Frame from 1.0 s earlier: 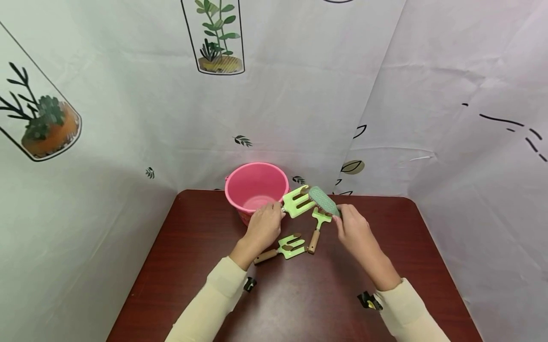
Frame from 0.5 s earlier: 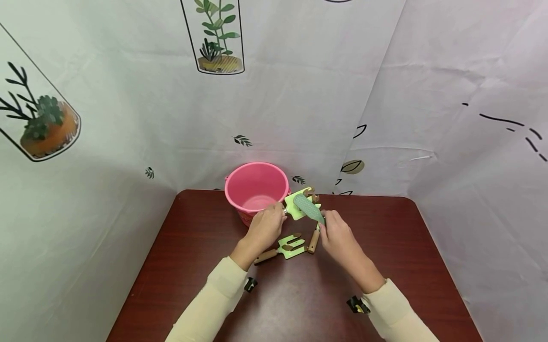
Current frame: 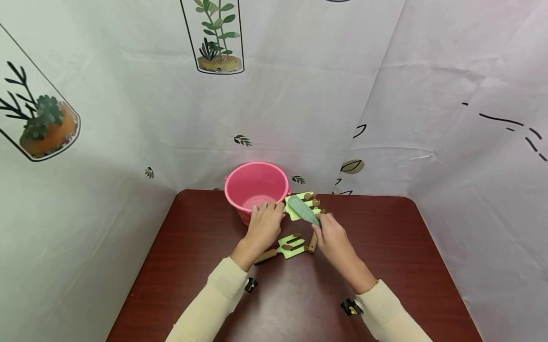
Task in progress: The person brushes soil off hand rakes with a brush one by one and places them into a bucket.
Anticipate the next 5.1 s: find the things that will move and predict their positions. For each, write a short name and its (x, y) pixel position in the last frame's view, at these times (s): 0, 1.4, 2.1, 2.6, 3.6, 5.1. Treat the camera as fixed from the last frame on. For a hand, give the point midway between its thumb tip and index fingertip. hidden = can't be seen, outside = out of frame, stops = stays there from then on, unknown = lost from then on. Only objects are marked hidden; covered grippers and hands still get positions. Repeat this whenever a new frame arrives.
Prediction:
green scrub brush: (305, 211) (317, 201) (326, 200) (334, 200) (306, 209) (324, 203)
right hand: (311, 223) (324, 214) (334, 212) (341, 212) (314, 222) (332, 217)

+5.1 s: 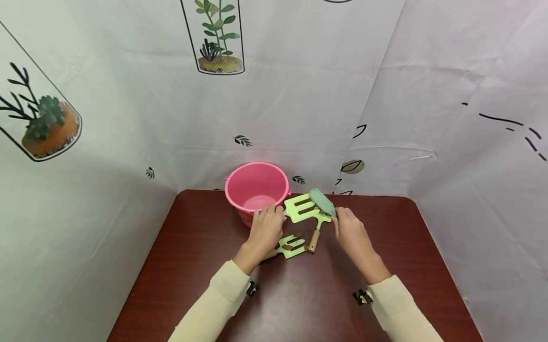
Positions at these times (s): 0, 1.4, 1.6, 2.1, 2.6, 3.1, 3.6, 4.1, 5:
green scrub brush: (324, 203) (307, 208) (311, 207) (323, 205) (341, 203) (350, 207) (356, 211) (357, 217) (358, 219)
green hand fork with wooden handle: (286, 211) (290, 211) (290, 212) (289, 212) (277, 206) (258, 197) (247, 191) (248, 192) (254, 196)
left hand: (279, 218) (281, 218) (281, 218) (282, 219) (270, 214) (250, 203) (240, 201) (240, 201) (247, 199)
right hand: (332, 216) (315, 222) (319, 219) (331, 217) (349, 215) (360, 218) (366, 222) (367, 228) (367, 231)

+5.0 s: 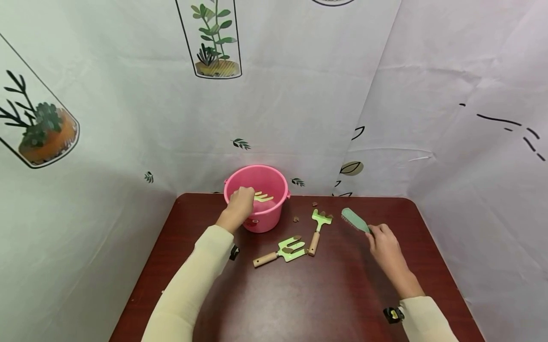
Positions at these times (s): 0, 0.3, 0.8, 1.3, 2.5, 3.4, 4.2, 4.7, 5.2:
green hand fork with wooden handle: (253, 199) (254, 200) (257, 204) (258, 208) hidden (257, 209) stops
left hand: (246, 202) (248, 202) (250, 202) (250, 206) (256, 196) (280, 212) (276, 247) (270, 259) (269, 259)

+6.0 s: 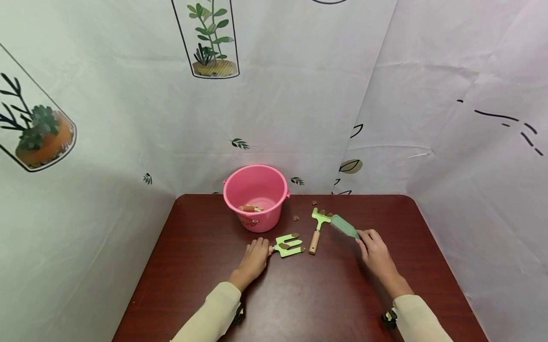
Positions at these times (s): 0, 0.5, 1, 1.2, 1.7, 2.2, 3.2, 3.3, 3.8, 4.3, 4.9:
green scrub brush: (346, 227) (346, 226) (344, 224) (341, 222) (331, 218) (321, 213) (311, 208) (311, 208) (313, 204) (316, 203) (323, 198)
green hand fork with wooden handle: (276, 247) (276, 240) (281, 235) (285, 232) (287, 222) (291, 214) (295, 207) stops
left hand: (264, 253) (267, 245) (273, 240) (275, 237) (277, 226) (281, 219) (286, 213) stops
right hand: (356, 238) (356, 237) (353, 234) (350, 232) (342, 229) (331, 223) (320, 218) (320, 217) (323, 213) (326, 211) (332, 208)

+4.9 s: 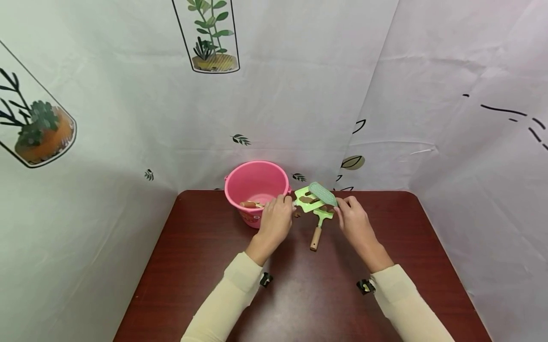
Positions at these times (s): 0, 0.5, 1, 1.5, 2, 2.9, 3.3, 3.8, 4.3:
green scrub brush: (325, 195) (328, 194) (334, 193) (342, 190) (325, 197) (311, 206) (315, 204) (324, 199) (329, 197)
right hand: (334, 204) (337, 204) (343, 202) (350, 201) (334, 208) (321, 216) (324, 213) (334, 208) (339, 207)

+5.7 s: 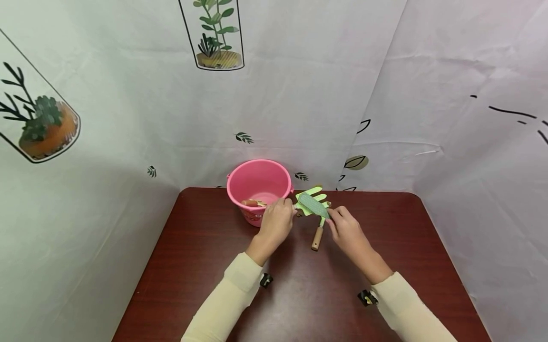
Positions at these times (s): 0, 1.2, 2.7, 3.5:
green scrub brush: (315, 206) (325, 201) (327, 201) (314, 206)
right hand: (325, 217) (335, 212) (337, 213) (325, 217)

